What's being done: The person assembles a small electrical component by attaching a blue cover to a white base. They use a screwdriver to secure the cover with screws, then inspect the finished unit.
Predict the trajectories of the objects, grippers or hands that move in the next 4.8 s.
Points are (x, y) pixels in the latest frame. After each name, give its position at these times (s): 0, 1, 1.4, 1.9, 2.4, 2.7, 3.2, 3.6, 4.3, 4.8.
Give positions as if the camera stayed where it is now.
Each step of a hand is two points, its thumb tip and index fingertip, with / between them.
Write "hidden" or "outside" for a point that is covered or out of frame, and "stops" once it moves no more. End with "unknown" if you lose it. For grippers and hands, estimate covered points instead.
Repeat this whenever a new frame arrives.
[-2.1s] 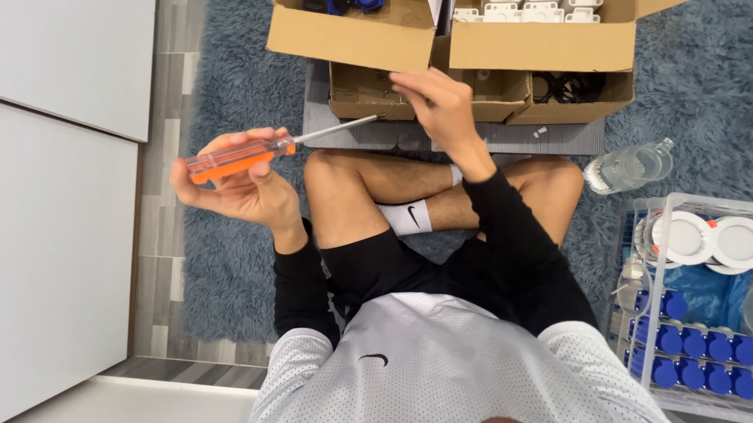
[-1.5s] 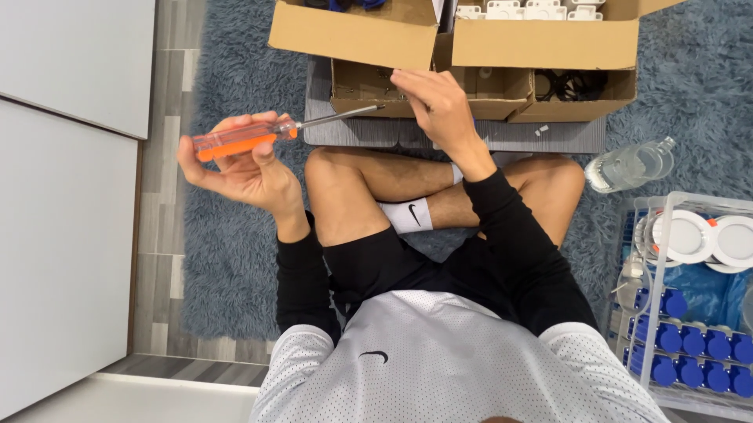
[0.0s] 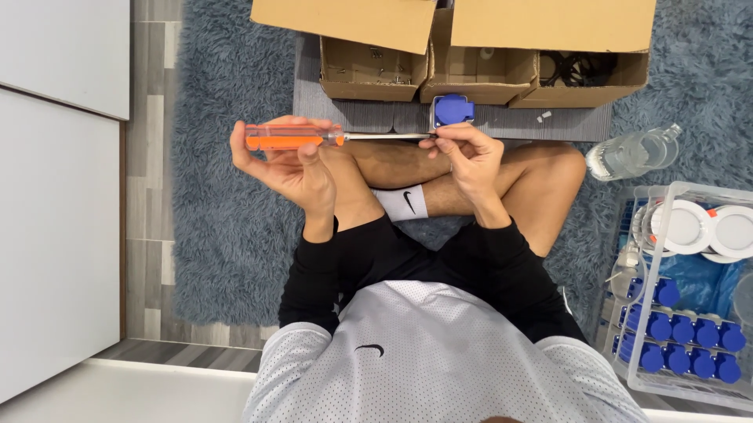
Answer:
orange-handled screwdriver: (324, 137) (313, 94) (356, 61) (426, 56) (438, 51) (441, 50) (441, 51) (444, 50) (448, 54) (447, 59)
small metal screw: (432, 136) (407, 101) (422, 94) hidden hidden hidden hidden hidden hidden hidden
left hand: (309, 140)/(231, 126) (315, 95)/(238, 76) (372, 66)/(306, 30) (445, 72)/(417, 12) (447, 48)/outside (456, 58)/(453, 4) (460, 61)/(456, 7) (463, 60)/(459, 7) (467, 64)/(464, 15) (450, 51)/(460, 7)
right hand: (439, 136)/(439, 130) (425, 132)/(427, 132) (434, 131)/(438, 138) (436, 133)/(441, 144) stops

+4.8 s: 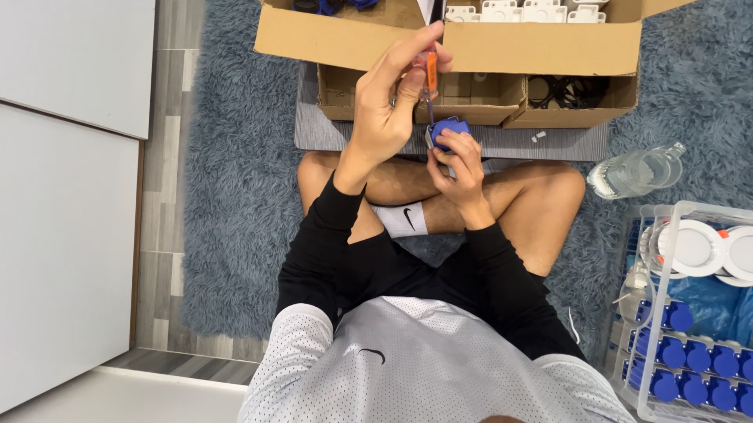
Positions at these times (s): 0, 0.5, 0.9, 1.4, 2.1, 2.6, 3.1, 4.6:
left hand: (433, 72)/(438, 33) (448, 82)/(443, 39) (451, 83)/(443, 36) (442, 77)/(441, 33) (456, 86)/(448, 40) (452, 80)/(449, 38) (442, 74)/(452, 36) (449, 80)/(455, 41)

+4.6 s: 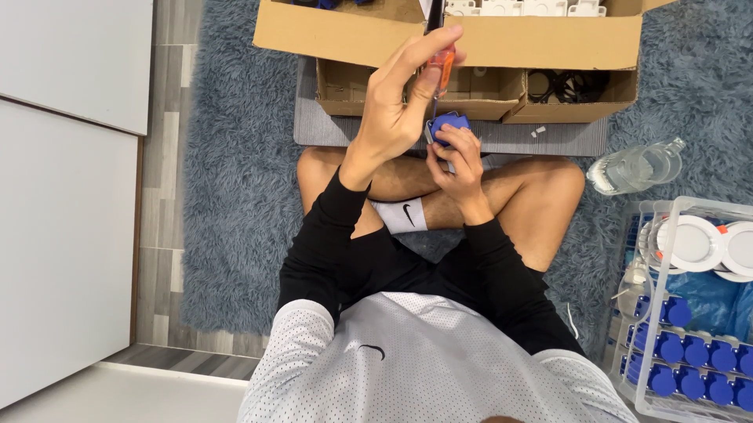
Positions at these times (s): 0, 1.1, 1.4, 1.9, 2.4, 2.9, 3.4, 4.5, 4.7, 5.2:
orange-handled screwdriver: (444, 73) (443, 69) (441, 69) (439, 68) (442, 65) (445, 66) (432, 61) (443, 65) (441, 68) (444, 63)
left hand: (449, 73)/(456, 33) (446, 72)/(452, 27) (445, 70)/(450, 27) (459, 79)/(453, 28) (447, 67)/(454, 23) (448, 67)/(460, 27) (458, 76)/(454, 28) (448, 78)/(459, 39) (461, 90)/(458, 40) (452, 88)/(454, 34)

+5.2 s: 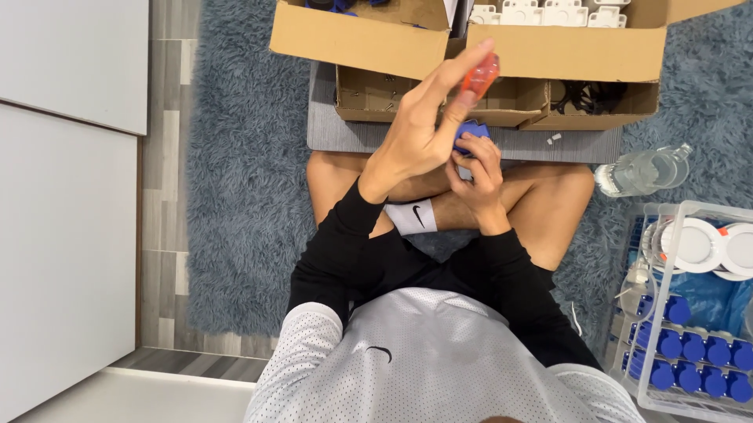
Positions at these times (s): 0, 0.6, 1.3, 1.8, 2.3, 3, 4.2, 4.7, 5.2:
orange-handled screwdriver: (478, 82) (432, 172) (444, 283) (435, 293) stops
white socket with blue cover: (472, 137) (469, 139) (466, 142) (476, 173) (448, 232) (441, 231) (445, 230) stops
left hand: (478, 103)/(486, 51) (441, 179)/(433, 139) (438, 289)/(461, 290) (435, 316)/(447, 301) (425, 219)/(440, 200) (431, 226)/(440, 207) (436, 238)/(438, 204) (449, 249)/(449, 215) (442, 244)/(439, 204)
right hand: (450, 154)/(455, 163) (451, 153)/(462, 155) (446, 156)/(484, 125) (461, 184)/(496, 152) (442, 251)/(464, 207) (442, 249)/(453, 212) (449, 244)/(455, 210) (462, 234)/(458, 204) (448, 251)/(460, 200)

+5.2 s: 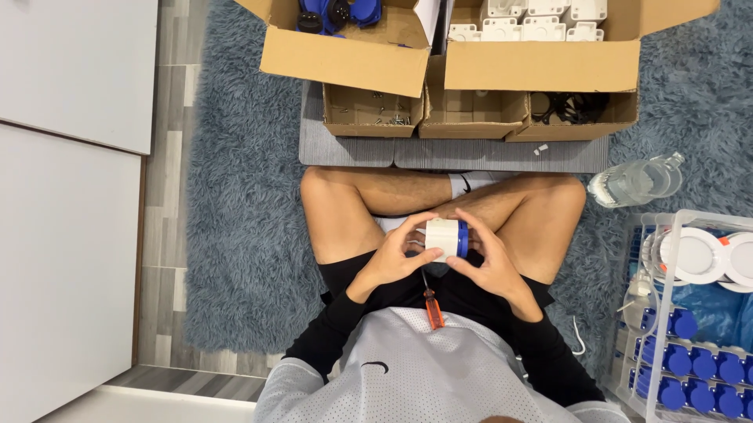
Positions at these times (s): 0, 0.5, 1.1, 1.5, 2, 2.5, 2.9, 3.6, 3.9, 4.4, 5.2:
right hand: (447, 260)/(457, 210) (448, 257)/(455, 210) (447, 259)/(454, 215) (445, 260)/(450, 221) (450, 255)/(455, 220) (443, 265)/(447, 229) (458, 247)/(455, 216) (452, 255)/(459, 218) (446, 265)/(454, 220) (453, 257)/(459, 217) (448, 260)/(450, 228)

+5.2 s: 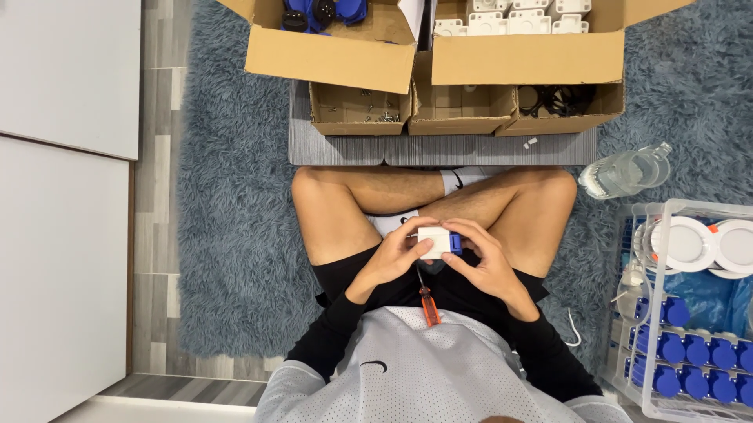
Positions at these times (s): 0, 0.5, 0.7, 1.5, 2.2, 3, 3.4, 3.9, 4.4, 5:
white socket with blue cover: (439, 242) (442, 236) (440, 238) (438, 241) (448, 244) (451, 261) (448, 258) (431, 267) (423, 260) (455, 234)
left hand: (432, 240)/(438, 218) (440, 255)/(437, 217) (432, 243)/(434, 214) (429, 238)/(437, 222) (438, 248)/(440, 216) (439, 285)/(439, 236) (436, 275)/(437, 242) (422, 272)/(425, 238) (418, 283)/(414, 239) (450, 256)/(449, 221)
right hand: (443, 256)/(444, 223) (449, 249)/(450, 214) (445, 255)/(449, 218) (441, 262)/(445, 222) (446, 263)/(449, 229) (452, 271)/(456, 235) (453, 270)/(457, 231) (430, 281)/(433, 249) (421, 274)/(428, 240) (461, 244)/(458, 212)

